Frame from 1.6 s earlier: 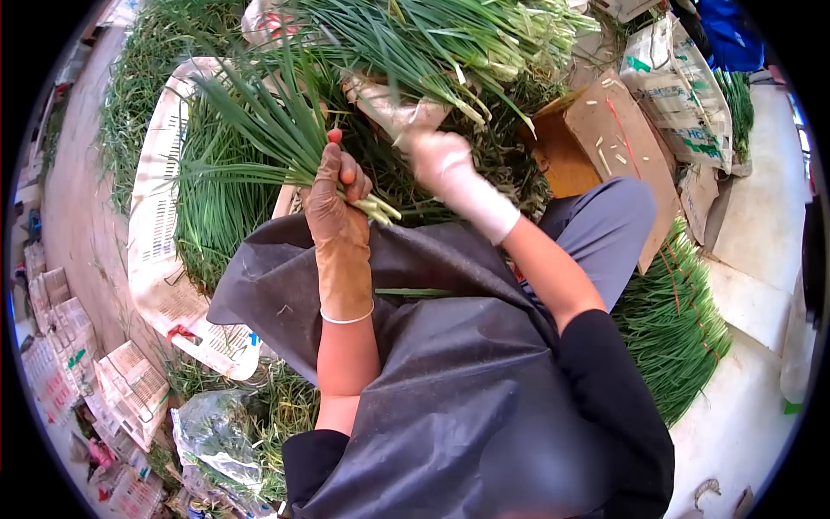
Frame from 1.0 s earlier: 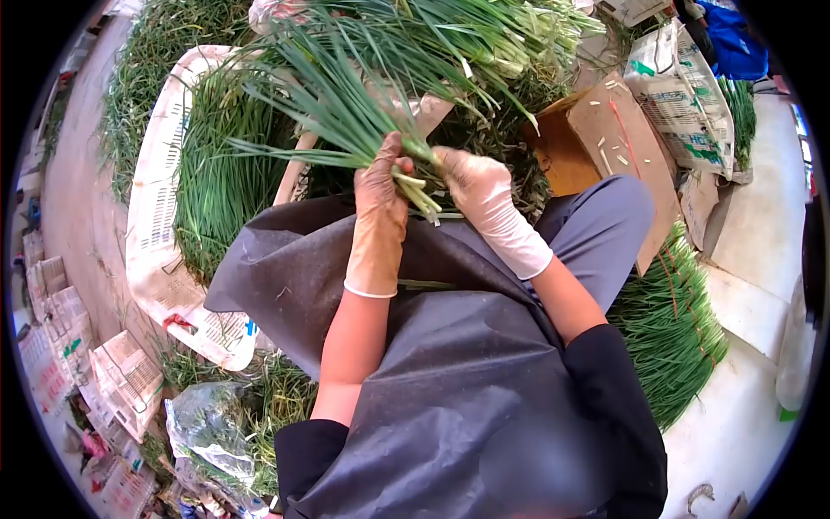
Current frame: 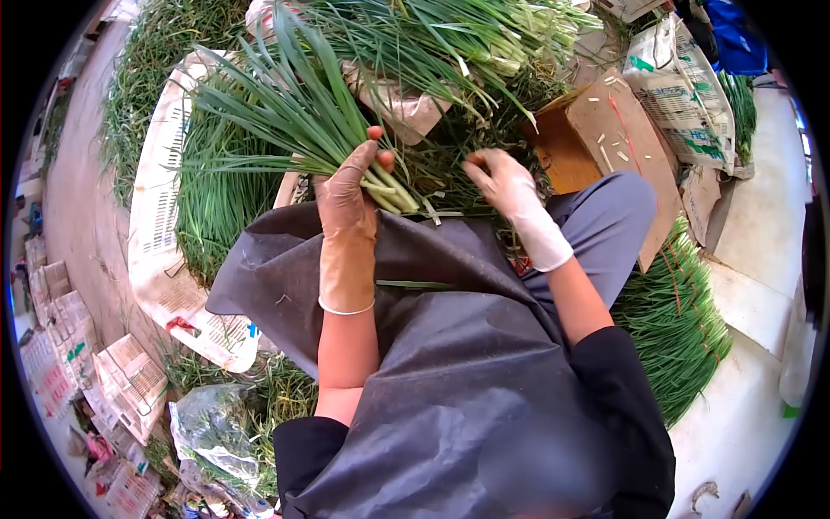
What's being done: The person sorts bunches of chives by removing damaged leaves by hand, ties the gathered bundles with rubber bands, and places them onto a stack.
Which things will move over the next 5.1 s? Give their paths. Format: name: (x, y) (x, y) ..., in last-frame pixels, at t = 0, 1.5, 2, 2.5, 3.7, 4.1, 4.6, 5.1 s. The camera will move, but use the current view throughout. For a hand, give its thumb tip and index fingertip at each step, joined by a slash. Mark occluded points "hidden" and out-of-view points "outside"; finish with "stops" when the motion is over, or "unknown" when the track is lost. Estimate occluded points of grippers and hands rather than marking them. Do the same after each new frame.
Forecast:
bunch of green chives: (318, 132) (328, 141) (338, 133) (349, 131) (299, 131) (367, 136) (403, 135) (780, 158)
left hand: (369, 140)/(356, 130) (375, 134)/(385, 129) (392, 147)/(378, 143) (402, 150)/(401, 133) (356, 140)/(355, 137) (418, 152)/(415, 148) (440, 205)/(439, 182) (720, 140)/(708, 74)
right hand: (465, 168)/(474, 164) (439, 130)/(437, 132) (458, 184)/(463, 182) (421, 155)/(419, 160) (444, 133)/(442, 142) (428, 172)/(435, 175) (412, 199)/(421, 146) (633, 125)/(662, 96)

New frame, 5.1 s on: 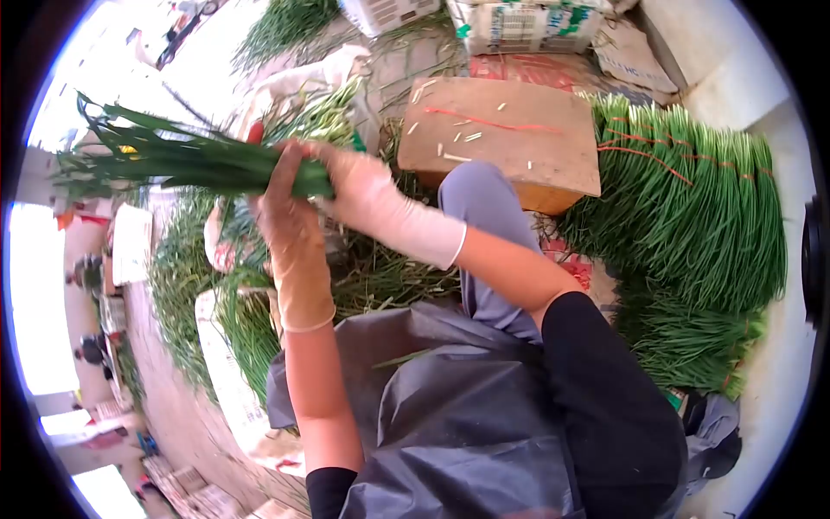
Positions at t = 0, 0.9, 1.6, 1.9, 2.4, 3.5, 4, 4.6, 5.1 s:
bunch of green chives: (227, 165) (577, 103) (433, 131) (645, 46) (502, 115) (460, 115) stops
red tie band: (493, 125) (503, 132) (337, 86) (481, 93) (534, 135) hidden (399, 180) stops
left hand: (299, 153)/(267, 132) (466, 118)/(470, 104) (341, 89)/(341, 90) (473, 97)/(471, 93) (488, 134)/(485, 130) (358, 319)/(359, 301) (357, 325)/(360, 316) (306, 295)/(307, 290) (304, 289)/(309, 284)
right hand: (321, 193)/(316, 150) (563, 120)/(565, 123) (481, 157)/(486, 150) (618, 55)/(623, 66) (505, 153)/(531, 125) (233, 375)/(236, 353) (295, 283)/(295, 277) (343, 284)/(341, 276) (307, 260)/(313, 256)

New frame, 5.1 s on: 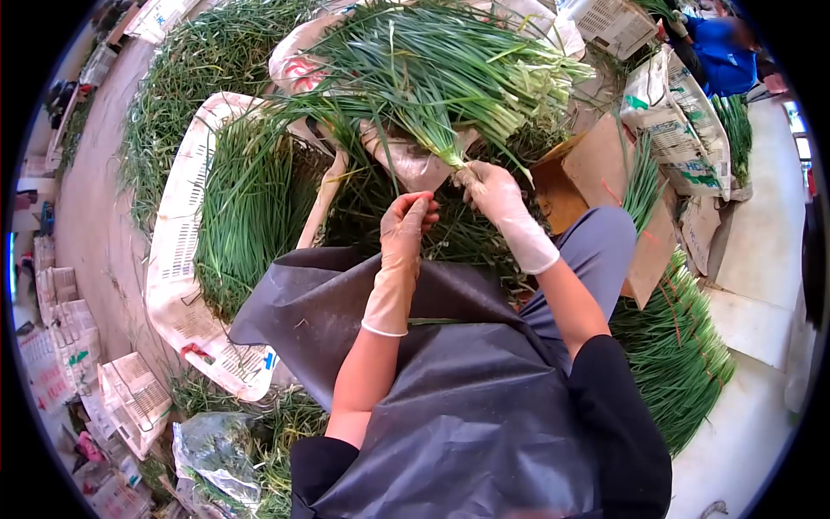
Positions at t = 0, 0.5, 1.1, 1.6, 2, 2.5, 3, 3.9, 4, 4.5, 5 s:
bunch of green chives: (428, 127) (409, 167) (415, 187) (429, 188) (467, 157) (373, 188) (407, 186) (375, 199) (382, 194) (414, 182) (400, 197)
left hand: (424, 197)/(428, 194) (408, 196)/(415, 199) (402, 202)/(401, 205) (412, 210)/(417, 206) (405, 223)/(392, 213) (398, 203)/(402, 199) (423, 207)/(430, 202) (409, 204)/(413, 203) (420, 208)/(415, 202) (420, 214)/(413, 210) (415, 209)/(429, 210)
right hand: (458, 173)/(457, 172) (428, 218)/(424, 219) (474, 203)/(468, 208) (439, 213)/(439, 211) (482, 179)/(476, 185) (493, 226)/(496, 226) (439, 229)/(434, 238) (459, 193)/(447, 200) (449, 200)/(439, 204) (444, 224)/(436, 225) (459, 234)/(451, 251)

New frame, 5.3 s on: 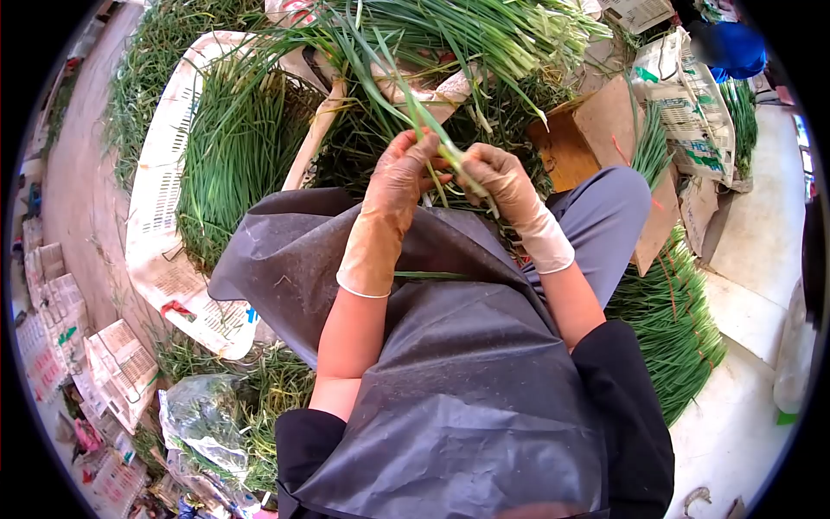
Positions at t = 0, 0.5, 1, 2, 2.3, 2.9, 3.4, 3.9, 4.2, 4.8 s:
bunch of green chives: (415, 114) (415, 113) (282, 96) (312, 100) (370, 106) (404, 108) (412, 103) (394, 105) (402, 110) (412, 109)
left hand: (435, 139)/(437, 137) (427, 139)/(430, 134) (291, 123)/(323, 101) (353, 121)/(363, 110) (406, 122)/(408, 120) (415, 133)/(418, 130) (426, 130)/(435, 129) (406, 123)/(422, 118) (421, 133)/(438, 126) (427, 128)/(432, 118)
right hand: (465, 164)/(465, 175) (446, 163)/(444, 170) (468, 106)/(480, 103) (482, 68)/(490, 68) (449, 119)/(441, 126) (457, 134)/(453, 142) (447, 146)/(451, 147) (487, 170)/(490, 164) (437, 149)/(437, 146) (464, 167)/(474, 145)

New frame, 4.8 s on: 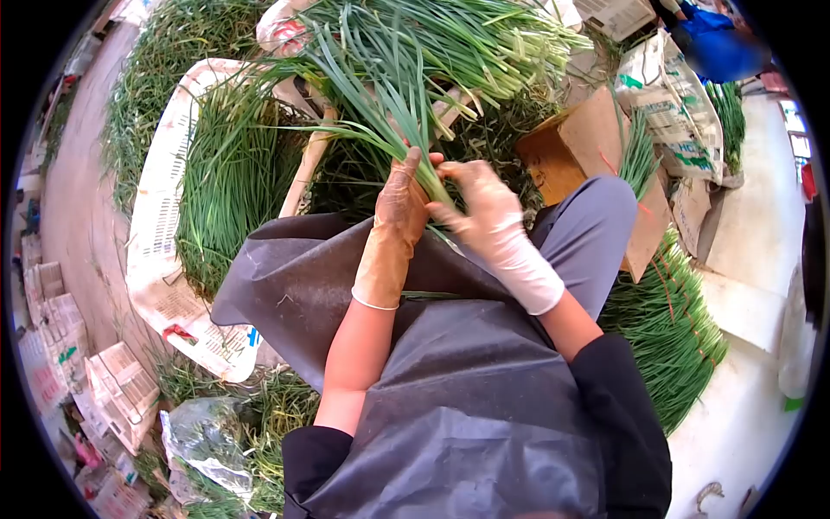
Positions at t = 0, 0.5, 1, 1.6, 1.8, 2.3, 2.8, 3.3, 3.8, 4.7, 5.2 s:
bunch of green chives: (399, 136) (411, 131) (405, 145) (414, 148) (399, 143) (406, 145) (344, 143) (354, 151) (342, 149) (381, 144) (363, 132)
left hand: (414, 154)/(419, 144) (429, 160)/(431, 145) (431, 166)/(421, 158) (432, 168)/(428, 156) (428, 168)/(422, 151) (429, 165)/(430, 161) (365, 149)/(370, 142) (390, 148)/(388, 151) (373, 150)/(367, 149) (406, 156)/(414, 148) (405, 157)/(406, 141)
right hand: (451, 190)/(459, 168) (439, 186)/(445, 177) (441, 181)/(443, 198) (446, 185)/(449, 180) (447, 168)/(444, 179) (444, 175)/(440, 189) (481, 198)/(488, 199) (438, 157)/(438, 166) (465, 183)/(477, 171) (430, 173)/(423, 186) (434, 150)/(451, 139)

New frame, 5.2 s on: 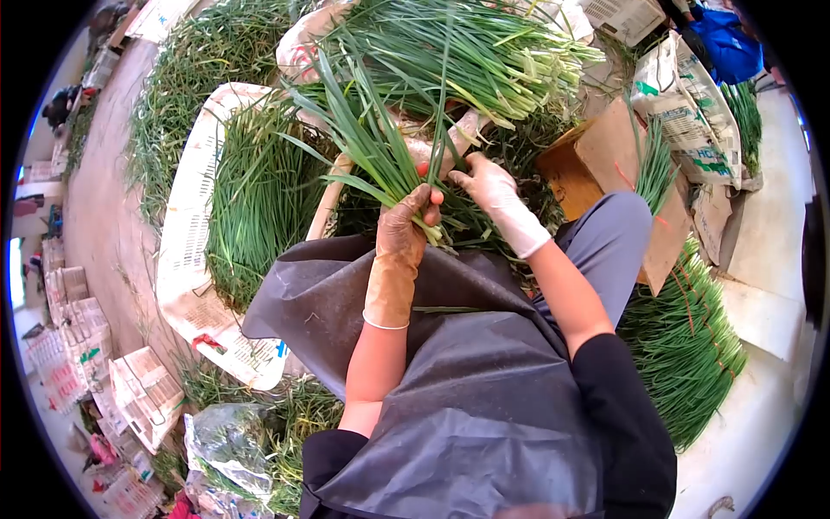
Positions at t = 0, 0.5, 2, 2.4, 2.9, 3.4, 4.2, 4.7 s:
bunch of green chives: (383, 162) (417, 226) (396, 166) (321, 164) (380, 170) stops
left hand: (423, 186)/(423, 170) (407, 267)/(422, 274) (428, 182)/(429, 185) (363, 167)/(371, 163) (416, 179)/(419, 177) (433, 185)/(424, 176) (425, 184)/(417, 169) (431, 186)/(423, 174)
right hand: (453, 174)/(469, 162) (460, 142)/(436, 135) (444, 201)/(441, 205) (497, 160)/(510, 166) (450, 216)/(452, 221) (454, 192)/(453, 200) (470, 202)/(469, 196) (450, 198)/(451, 199)

